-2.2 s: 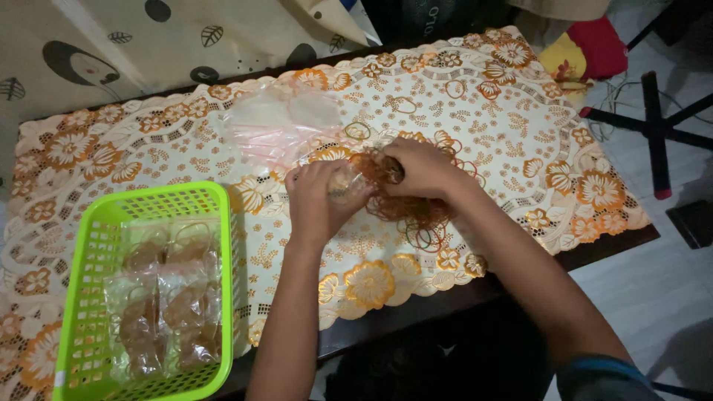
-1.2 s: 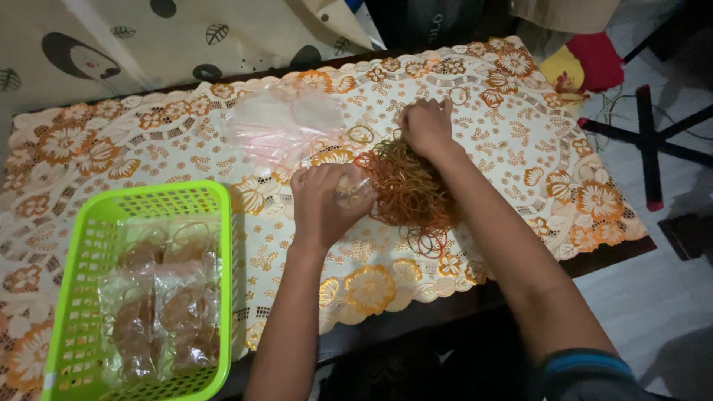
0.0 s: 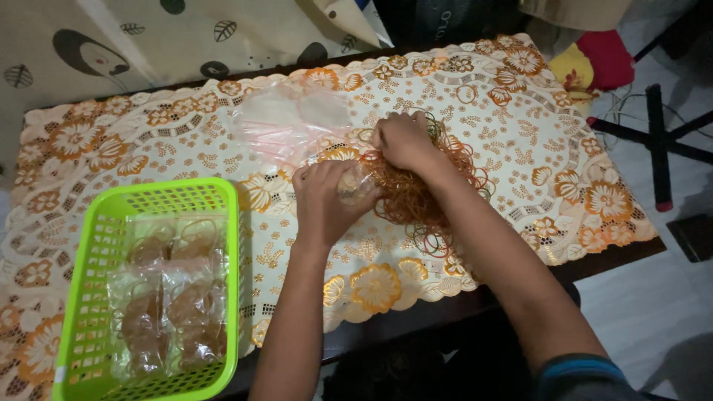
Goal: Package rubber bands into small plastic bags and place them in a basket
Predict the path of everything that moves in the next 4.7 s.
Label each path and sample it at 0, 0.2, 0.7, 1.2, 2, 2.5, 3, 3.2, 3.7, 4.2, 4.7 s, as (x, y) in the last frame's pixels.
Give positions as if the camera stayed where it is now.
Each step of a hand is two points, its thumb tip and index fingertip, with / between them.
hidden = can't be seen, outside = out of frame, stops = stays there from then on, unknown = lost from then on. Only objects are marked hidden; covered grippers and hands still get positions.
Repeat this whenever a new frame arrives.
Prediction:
small clear plastic bag: (356, 185) (357, 184) (354, 186) (358, 188) (371, 191) (371, 190) (371, 190) (372, 189) (377, 198) (377, 191) (376, 187)
pile of rubber bands: (421, 185) (421, 185) (422, 183) (426, 172) (431, 166) (452, 156) stops
left hand: (377, 194)/(356, 167) (378, 192)/(358, 166) (375, 196)/(353, 167) (382, 195)/(358, 169) (397, 201)/(375, 169) (396, 199)/(374, 167) (398, 199)/(375, 166) (400, 201)/(376, 167) (404, 212)/(384, 172) (401, 203)/(377, 160) (400, 197)/(375, 158)
right hand: (381, 148)/(382, 144) (407, 149)/(404, 150) (420, 191)/(416, 160) (442, 152)/(444, 131) (432, 175)/(432, 150) (437, 158)/(439, 151) (454, 155)/(442, 133) (431, 171)/(424, 164) (391, 197)/(389, 197) (395, 194)/(395, 194) (403, 179)/(401, 164)

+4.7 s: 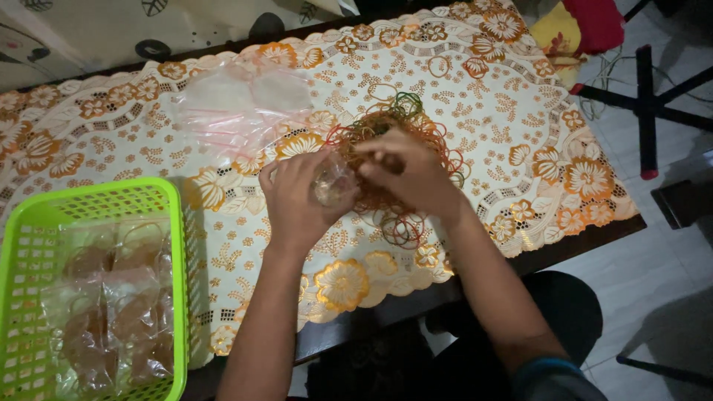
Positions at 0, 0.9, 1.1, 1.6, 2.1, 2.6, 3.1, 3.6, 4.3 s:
small clear plastic bag: (333, 182) (329, 183) (329, 184) (328, 184) (330, 184) (329, 184) (328, 184) (329, 185) (339, 196)
left hand: (361, 191)/(330, 150) (358, 193)/(326, 150) (360, 193)/(328, 150) (359, 194)/(327, 150) (359, 194)/(327, 150) (359, 193)/(326, 148) (359, 194)/(326, 152) (338, 194)/(342, 153) (335, 196)/(358, 170)
right hand: (363, 172)/(361, 155) (395, 160)/(393, 155) (389, 159)/(384, 153) (392, 160)/(389, 154) (400, 145)/(401, 134) (372, 162)/(372, 153) (381, 156)/(382, 151) (369, 175)/(364, 150) (373, 171)/(368, 155)

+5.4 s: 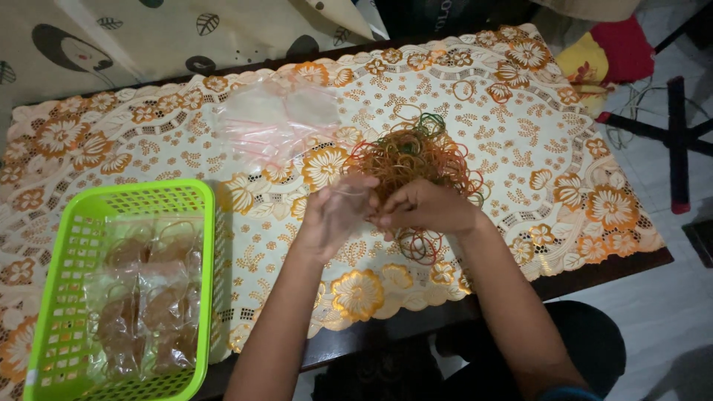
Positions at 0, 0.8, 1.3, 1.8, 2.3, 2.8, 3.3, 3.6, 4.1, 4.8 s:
small clear plastic bag: (343, 213) (364, 218) (372, 220) (352, 201) (344, 195) (343, 197) (348, 204) (346, 202) (353, 208) (373, 214)
left hand: (321, 187)/(374, 182) (365, 198)/(381, 209) (373, 206)/(387, 216) (349, 178)/(376, 178) (332, 176)/(361, 174) (325, 176)/(366, 167) (329, 183)/(375, 181) (321, 176)/(364, 169) (337, 184)/(382, 187) (380, 200)/(395, 202)
right hand: (380, 223)/(374, 220) (383, 202)/(377, 210) (395, 195)/(379, 210) (435, 155)/(432, 149) (405, 180)/(405, 170) (406, 181)/(406, 171) (393, 180)/(391, 165) (410, 182)/(404, 157) (385, 228)/(383, 227) (383, 199)/(382, 197)

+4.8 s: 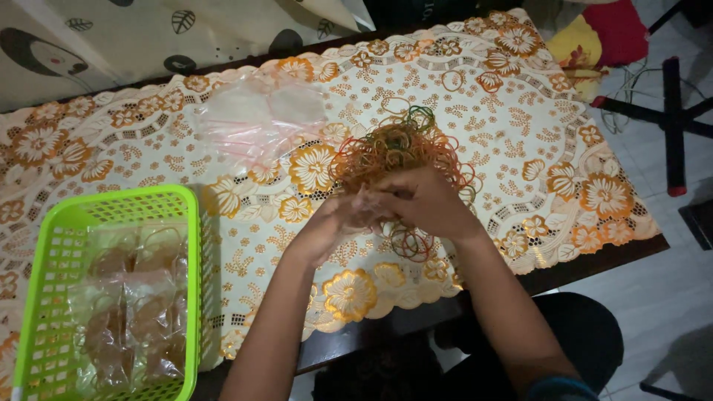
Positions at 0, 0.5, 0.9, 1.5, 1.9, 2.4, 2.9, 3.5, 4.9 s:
small clear plastic bag: (361, 214) (369, 223) (372, 224) (305, 192) (307, 185) (307, 189) (311, 193) (312, 195) (332, 208)
left hand: (367, 199)/(384, 201) (381, 212)/(395, 214) (377, 207)/(388, 203) (276, 166)/(322, 155) (282, 163)/(325, 153) (282, 165)/(328, 154) (285, 170)/(334, 155) (288, 170)/(338, 155) (312, 187)/(367, 186)
right hand: (370, 199)/(369, 196) (381, 234)/(376, 237) (367, 247)/(366, 230) (393, 174)/(391, 164) (383, 184)/(385, 174) (381, 174)/(382, 164) (377, 171)/(370, 159) (374, 179)/(369, 171) (372, 183)/(370, 169)

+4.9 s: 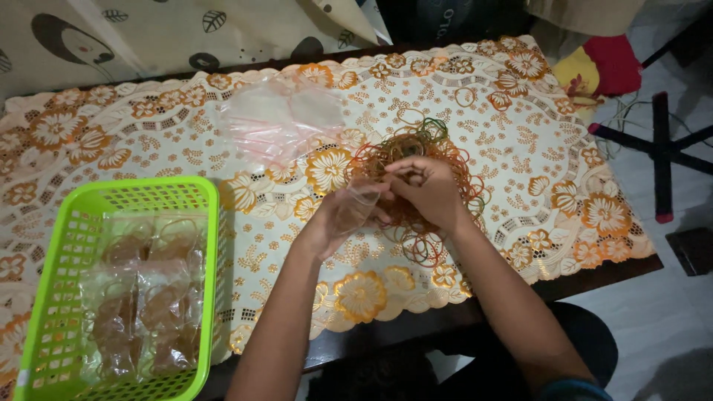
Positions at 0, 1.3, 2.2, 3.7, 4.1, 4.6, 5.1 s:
small clear plastic bag: (352, 209) (338, 206) (376, 212) (344, 190) (344, 190) (343, 190) (349, 199)
left hand: (337, 187)/(386, 191) (309, 176)/(360, 177) (381, 194)/(401, 210) (326, 164)/(363, 164) (327, 165)/(361, 162) (323, 165)/(362, 159) (331, 176)/(370, 177)
right hand: (390, 188)/(389, 175) (382, 216)/(379, 215) (394, 200)/(390, 191) (389, 177)/(389, 159) (391, 177)/(392, 170) (396, 178)/(396, 168) (387, 178)/(386, 170)

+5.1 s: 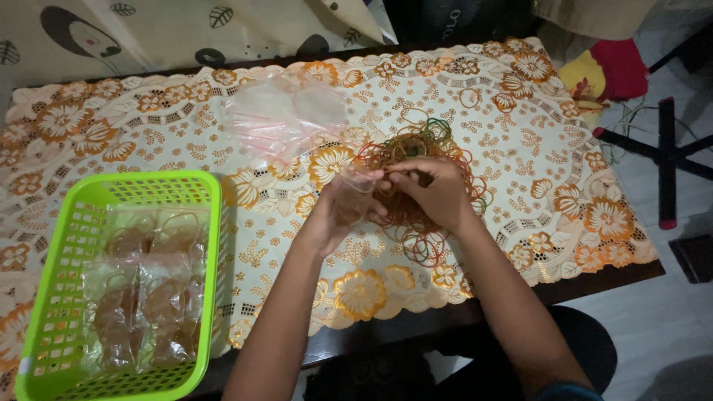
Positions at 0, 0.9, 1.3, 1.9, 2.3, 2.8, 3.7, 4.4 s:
small clear plastic bag: (351, 197) (343, 199) (364, 206) (387, 210) (392, 214) (386, 207) (376, 199) (361, 192)
left hand: (334, 174)/(373, 176) (318, 173)/(363, 174) (353, 179)/(391, 187) (385, 199)/(399, 209) (404, 212)/(418, 208) (389, 196)/(403, 201) (375, 185)/(391, 183) (351, 172)/(378, 170)
right hand: (390, 177)/(389, 170) (385, 205)/(379, 205) (406, 222)/(403, 218) (399, 204)/(394, 228) (395, 235)/(404, 239) (408, 206)/(393, 200) (417, 172)/(419, 168) (428, 153)/(433, 147)

